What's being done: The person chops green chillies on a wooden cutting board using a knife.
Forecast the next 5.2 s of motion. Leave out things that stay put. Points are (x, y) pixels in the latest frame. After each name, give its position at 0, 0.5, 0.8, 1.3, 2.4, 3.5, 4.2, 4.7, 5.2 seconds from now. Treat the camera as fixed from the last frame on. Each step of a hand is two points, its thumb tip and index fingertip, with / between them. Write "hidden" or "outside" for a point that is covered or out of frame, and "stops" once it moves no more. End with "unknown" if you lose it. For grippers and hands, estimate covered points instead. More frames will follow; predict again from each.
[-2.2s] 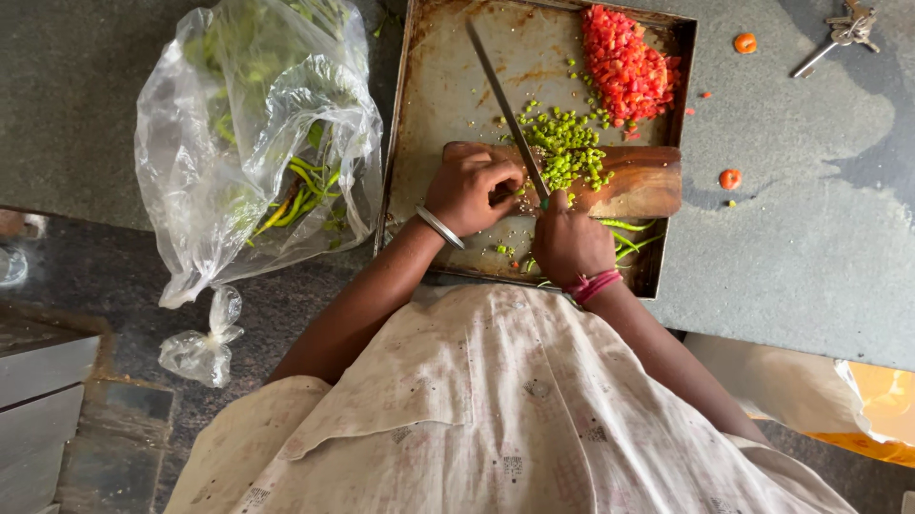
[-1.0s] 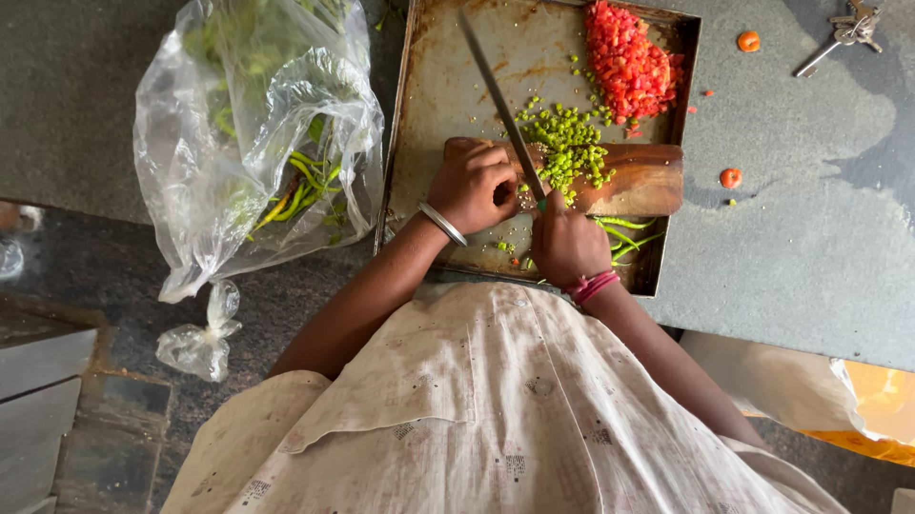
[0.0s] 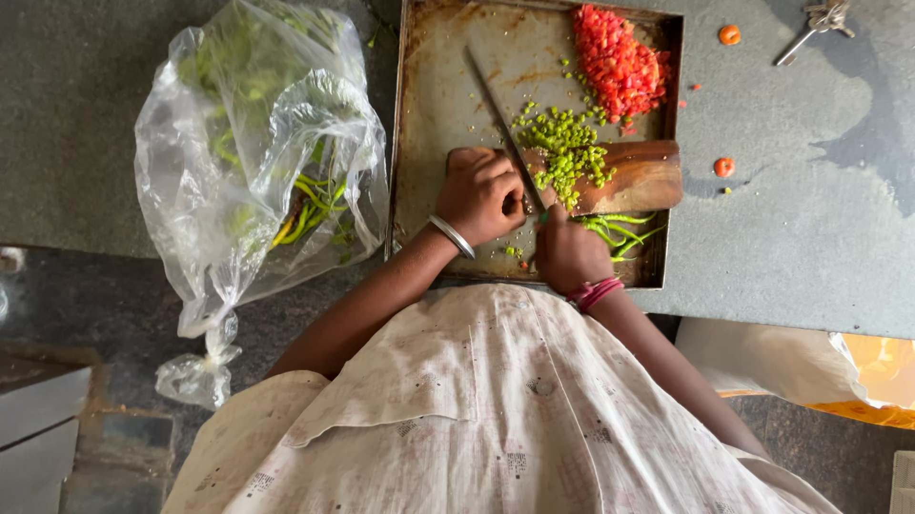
long knife with green handle: (515, 148) (574, 141) (568, 137) (568, 170) (627, 183) (571, 163) (579, 183) (576, 179) (551, 180)
small bunch of green chillies: hidden hidden hidden hidden (555, 228) (519, 200) (505, 189) (511, 187) (511, 200)
left hand: (519, 197)/(510, 199) (387, 6)/(370, 8) (406, 54)/(406, 50) (531, 250)/(535, 240) (553, 235)/(558, 221) (538, 221)/(529, 177) (504, 214)/(514, 176) (507, 207)/(512, 174) (507, 190)/(507, 185)
right hand: (540, 227)/(556, 218) (560, 236)/(570, 244) (548, 245)/(560, 233) (602, 245)/(618, 246) (640, 270)/(649, 267) (587, 248)/(596, 245) (591, 269)/(602, 263) (588, 267)/(599, 261) (570, 266)/(580, 255)

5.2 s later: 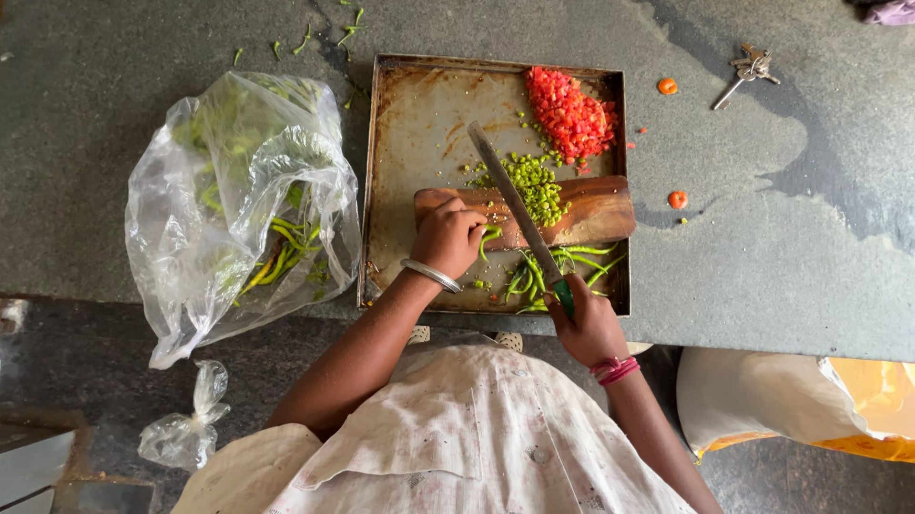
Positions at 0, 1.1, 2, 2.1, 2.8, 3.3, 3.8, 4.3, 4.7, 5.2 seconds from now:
long knife with green handle: (523, 218) (491, 202) (486, 189) (489, 190) (484, 184) (484, 191) (477, 177) (478, 184) stops
left hand: (483, 229)/(482, 225) (492, 227)/(486, 214) (493, 224)/(488, 214) (492, 226)/(488, 214) (495, 230)/(488, 217) (487, 233)/(481, 227) (491, 233)/(484, 228) (493, 234)/(486, 227) (494, 244)/(486, 234) (497, 242)/(486, 236)
right hand: (547, 300)/(557, 288) (532, 281)/(545, 271) (516, 260)/(530, 252) (514, 263)/(529, 252) (513, 268)/(524, 258) (516, 273)/(528, 256) (504, 257)/(519, 251) (509, 264)/(525, 255) (513, 272)/(526, 260) (518, 269)/(532, 260)

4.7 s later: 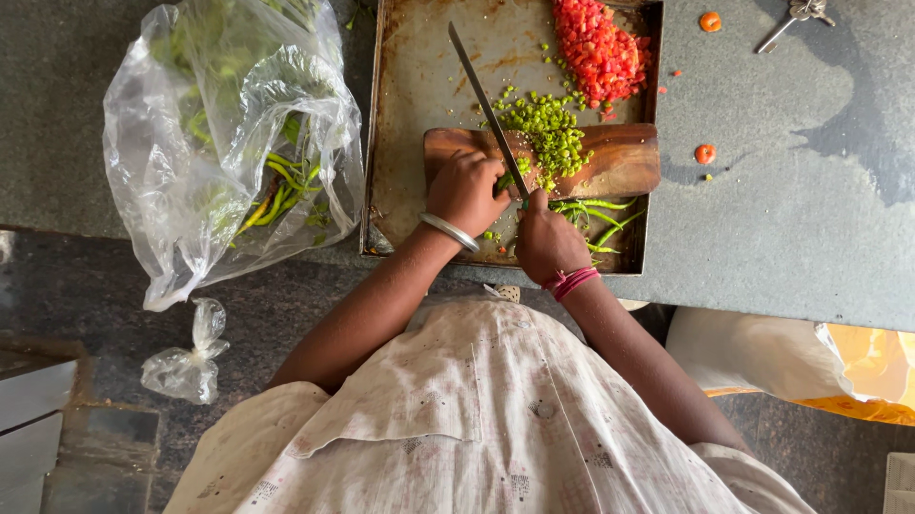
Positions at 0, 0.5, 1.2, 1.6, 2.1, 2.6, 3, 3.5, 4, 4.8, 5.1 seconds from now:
long knife with green handle: (496, 127) (502, 126) (499, 127) (500, 118) (508, 119) (533, 126) (522, 148) (518, 148) (520, 149) (494, 130) (507, 128)
right hand: (525, 223)/(540, 211) (531, 221)/(547, 211) (530, 220)/(544, 211) (528, 200)/(543, 194) (536, 211)/(554, 207) (554, 217)/(572, 210) (546, 233)/(562, 224) (542, 231)/(559, 222) (543, 234)/(560, 226) (527, 219)/(541, 207) (534, 222)/(552, 212)

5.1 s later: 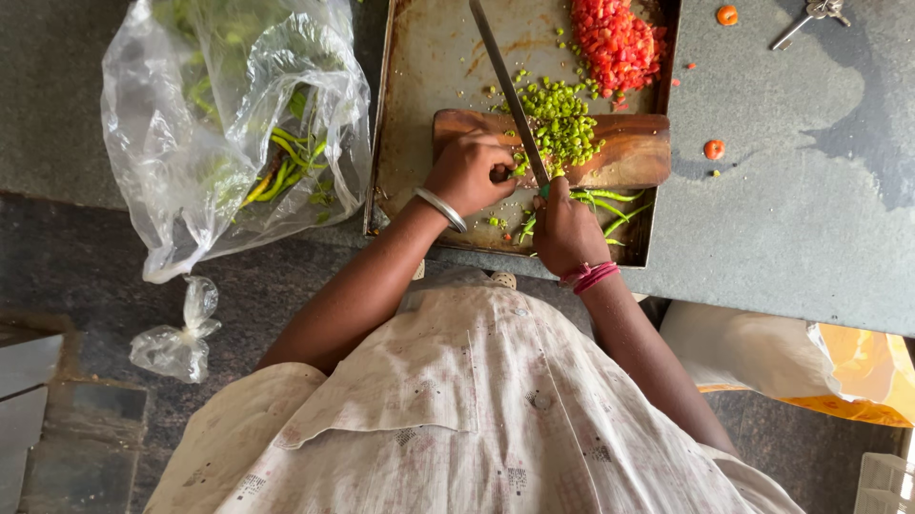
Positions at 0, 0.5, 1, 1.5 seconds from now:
long knife with green handle: (515, 107) (504, 107) (504, 122) (515, 111)

